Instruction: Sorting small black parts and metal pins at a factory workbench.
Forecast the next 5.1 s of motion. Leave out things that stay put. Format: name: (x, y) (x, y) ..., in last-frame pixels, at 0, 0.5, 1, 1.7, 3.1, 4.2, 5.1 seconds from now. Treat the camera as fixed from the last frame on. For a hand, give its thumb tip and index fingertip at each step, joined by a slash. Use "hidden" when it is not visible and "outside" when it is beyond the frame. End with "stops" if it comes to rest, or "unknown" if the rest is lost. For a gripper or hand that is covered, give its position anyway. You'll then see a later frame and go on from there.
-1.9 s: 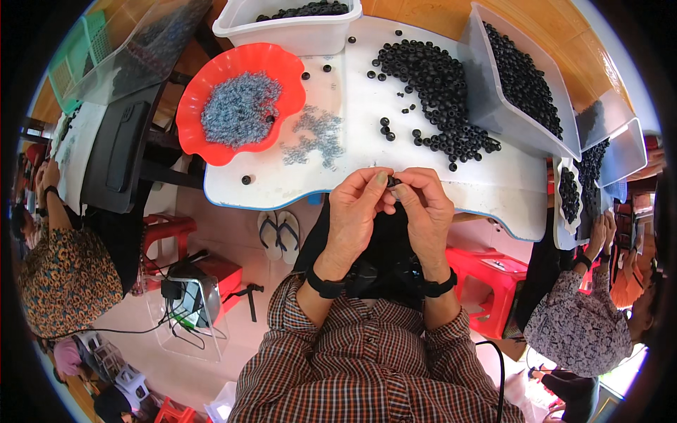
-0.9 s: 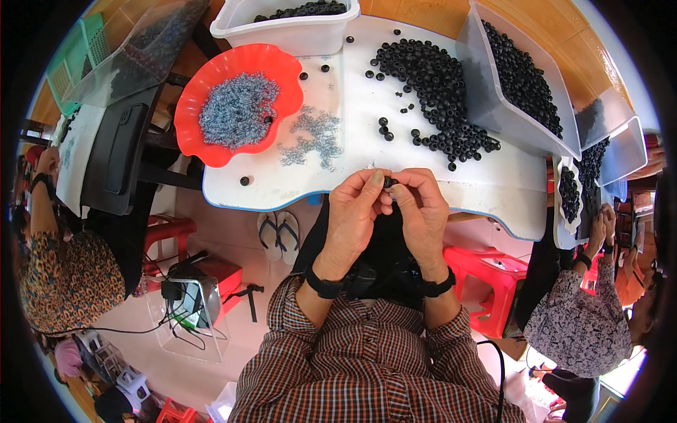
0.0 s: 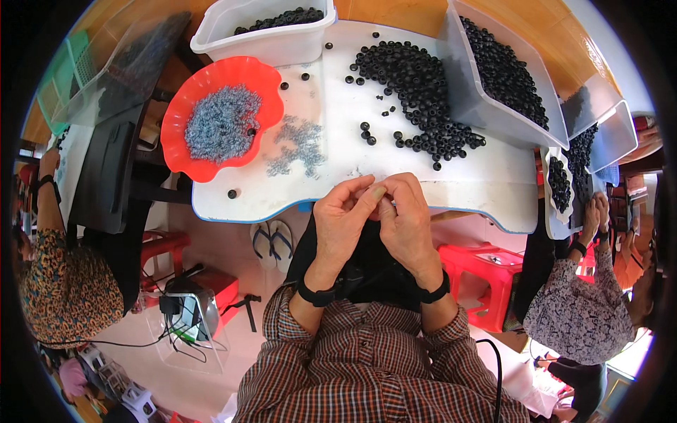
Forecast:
black plastic wheel: (369, 181) (367, 173) (364, 163) hidden hidden hidden hidden
black plastic wheel: (365, 134) (365, 134) (365, 134) (365, 134) (365, 134) hidden (366, 165)
left hand: (374, 189)/(372, 179) (358, 185)/(370, 177) (352, 154)/(367, 148) (280, 14)/(296, 23) (301, 183)/(298, 174) (373, 149)/(365, 138) (355, 167)/(364, 153)
right hand: (381, 198)/(383, 191) (391, 192)/(388, 183) (389, 168)/(387, 163) (381, 166)/(379, 162) (328, 179)/(329, 171) (396, 177)/(401, 172) (396, 180)/(400, 175)

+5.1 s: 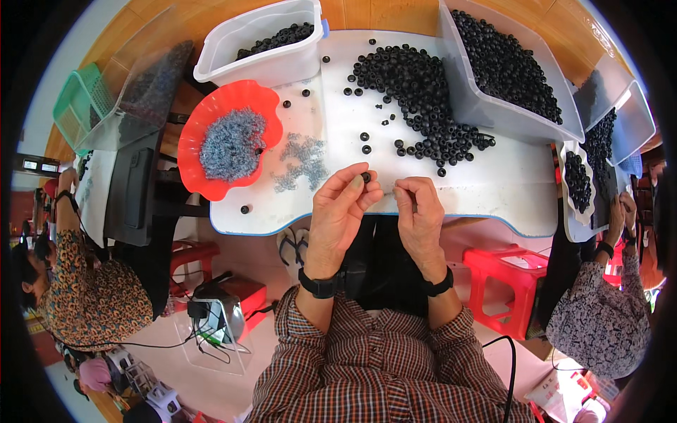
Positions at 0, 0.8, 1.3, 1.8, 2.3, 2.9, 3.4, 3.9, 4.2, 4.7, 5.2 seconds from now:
black plastic wheel: (366, 177) (370, 191) (371, 193) (375, 197) (381, 201) (366, 191) (368, 193) (371, 193) (373, 195) (372, 195) (365, 191)
small black pin: (385, 123) (385, 123) (385, 123) (385, 123) (385, 123) (385, 123) (387, 129) (376, 172) (375, 174) (378, 172) (379, 184)
left hand: (356, 179)/(365, 164) (363, 195)/(369, 178) (362, 195)/(371, 180) (363, 197)/(373, 185) (371, 201)/(381, 190) (355, 188)/(369, 177) (357, 191)/(372, 180) (360, 190)/(370, 172) (362, 192)/(371, 174) (361, 191)/(372, 175) (354, 191)/(368, 177)
right hand: (401, 189)/(404, 184) (395, 197)/(397, 193) (389, 201)/(392, 196) (387, 203)/(390, 198) (389, 203)/(393, 201) (396, 140)/(397, 136) (395, 127)/(393, 123) (383, 175)/(385, 170) (383, 179)/(385, 173) (383, 177)/(381, 166) (384, 190)/(382, 181)

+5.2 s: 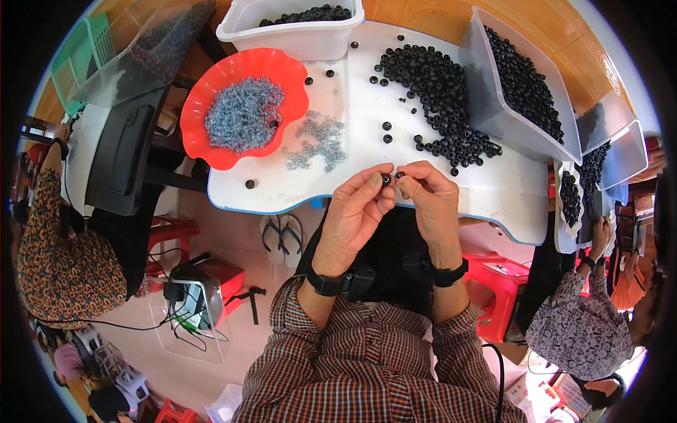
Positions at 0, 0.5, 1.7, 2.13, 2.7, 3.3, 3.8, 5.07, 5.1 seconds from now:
black plastic wheel: (385, 179) (385, 181) (390, 187) (389, 187) hidden hidden (363, 109) hidden hidden
small black pin: (399, 174) (394, 179) (398, 188) (397, 187) hidden hidden hidden hidden hidden
left hand: (373, 177)/(388, 166) (373, 178)/(387, 167) (380, 186)/(386, 171) (377, 186)/(385, 170) (386, 195)/(389, 184) (379, 190)/(388, 182) (355, 96)/(368, 99) (389, 144)/(380, 137) (391, 144)/(383, 138)
right hand: (402, 180)/(401, 171) (396, 186)/(396, 176) (398, 193)/(400, 183) (395, 196)/(400, 183) (393, 203)/(399, 196) (399, 204)/(401, 195) (406, 171)/(409, 168) stops

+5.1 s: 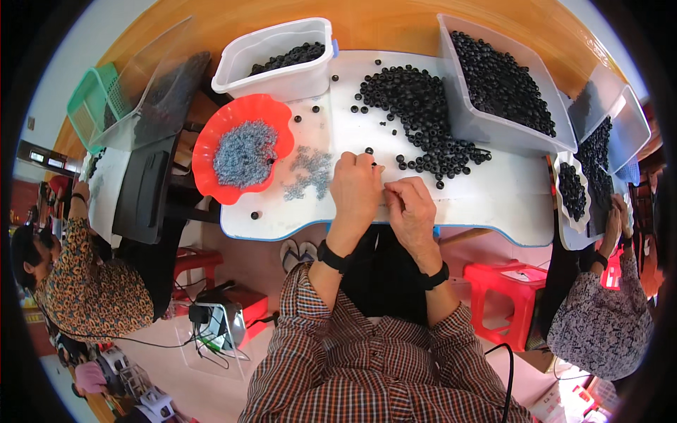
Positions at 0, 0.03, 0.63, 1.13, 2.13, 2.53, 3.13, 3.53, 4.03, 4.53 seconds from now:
black plastic wheel: (373, 165) (374, 166) (367, 186) (329, 216) (337, 209) (343, 208) (351, 210) (355, 208) (359, 205) (360, 204)
left hand: (376, 167)/(367, 161) (377, 167)/(369, 162) (377, 190)/(373, 186) (329, 216)/(334, 206) (334, 210)/(341, 199) (339, 209)/(348, 197) (347, 210)/(357, 199) (354, 209)/(363, 199) (355, 203)/(365, 194) (355, 203)/(364, 193)
right hand: (391, 193)/(392, 188) (391, 192)/(392, 188) (395, 190)/(394, 185) (349, 192)/(347, 184) (361, 196)/(358, 189) (361, 206)/(357, 198) (365, 214)/(364, 203) (369, 209)/(368, 202) (399, 154)/(395, 143) (403, 150)/(400, 145)

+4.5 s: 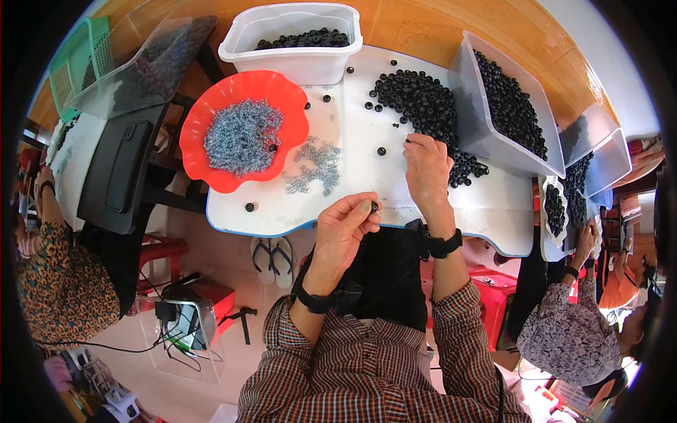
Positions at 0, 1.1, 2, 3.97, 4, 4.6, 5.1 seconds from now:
black plastic wheel: (373, 206) (311, 197) (338, 204) (395, 215) (395, 215) (391, 214) (389, 213)
small black pin: (407, 141) hidden hidden (403, 212) stops
left hand: (364, 204)/(373, 194) (301, 200)/(312, 182) (328, 205)/(338, 192) (383, 214)/(391, 204) stops
right hand: (409, 155)/(406, 149) (390, 243)/(390, 239) (360, 256)/(364, 257) (404, 217)/(404, 205) (404, 216)/(404, 204) (402, 217)/(401, 207) (400, 219)/(400, 210)

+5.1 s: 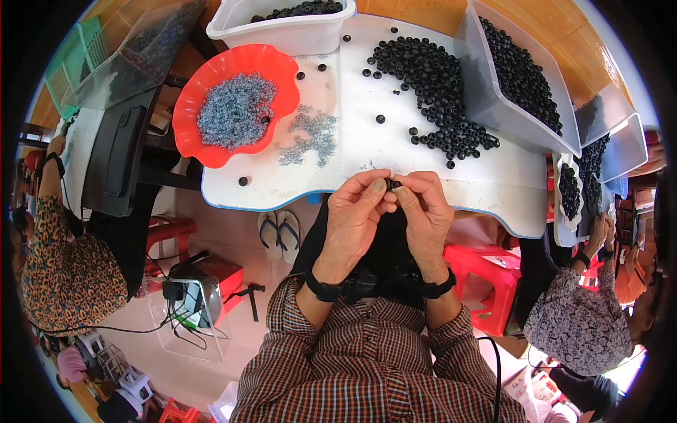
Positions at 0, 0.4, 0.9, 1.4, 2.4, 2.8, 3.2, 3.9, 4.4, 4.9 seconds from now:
black plastic wheel: (388, 184) (389, 185) (390, 187) (391, 194) (376, 182) (369, 177) (331, 29) hidden hidden hidden
left hand: (376, 182)/(385, 172) (377, 184)/(387, 173) (377, 183)/(387, 175) (382, 188)/(388, 180) (380, 192)/(388, 184) (359, 166)/(373, 166) (320, 19)/(332, 24) (303, 146)/(304, 143) (322, 170)/(316, 163) (332, 172)/(324, 162)
right hand: (399, 190)/(400, 180) (399, 191)/(399, 180) (399, 190)/(399, 180) (399, 195)/(400, 187) (401, 205)/(401, 195) (407, 193)/(407, 184) (402, 175)/(399, 167) (400, 178)/(397, 169) (361, 185)/(357, 177) (359, 182)/(355, 174)

